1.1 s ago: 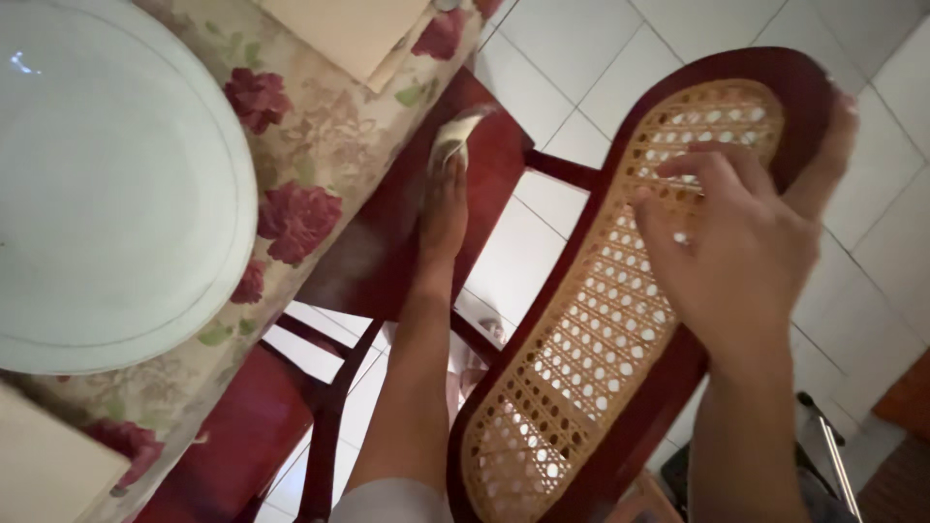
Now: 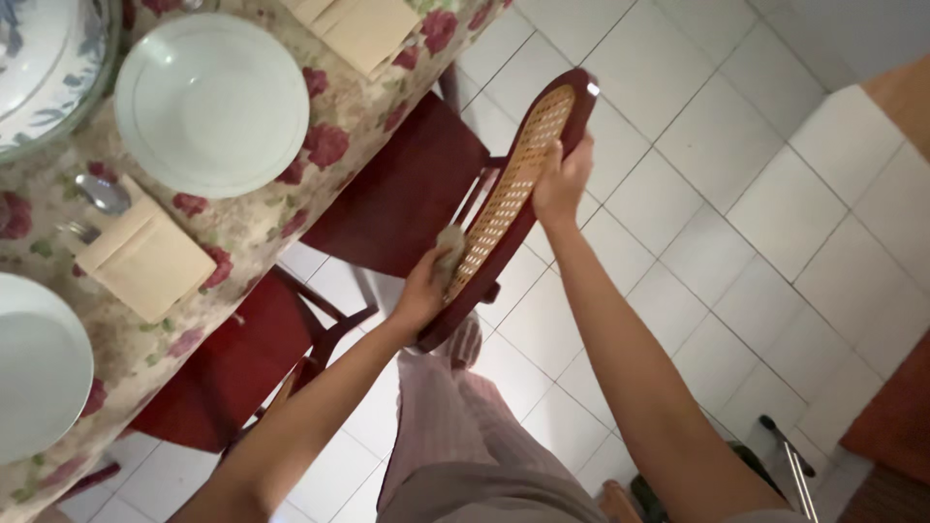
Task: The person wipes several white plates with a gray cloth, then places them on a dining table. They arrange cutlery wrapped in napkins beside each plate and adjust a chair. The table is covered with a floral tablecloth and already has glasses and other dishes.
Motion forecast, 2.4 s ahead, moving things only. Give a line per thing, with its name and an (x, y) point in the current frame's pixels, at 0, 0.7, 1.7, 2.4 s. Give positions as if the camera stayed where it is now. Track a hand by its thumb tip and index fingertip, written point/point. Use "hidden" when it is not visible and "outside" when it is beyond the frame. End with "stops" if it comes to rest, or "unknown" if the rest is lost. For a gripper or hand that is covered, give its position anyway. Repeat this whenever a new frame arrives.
gray cloth: (449, 253) (552, 78) outside outside
left hand: (441, 274)/(447, 249) (556, 99)/(566, 69) outside outside
right hand: (556, 139)/(571, 120) (585, 120)/(577, 121) outside outside

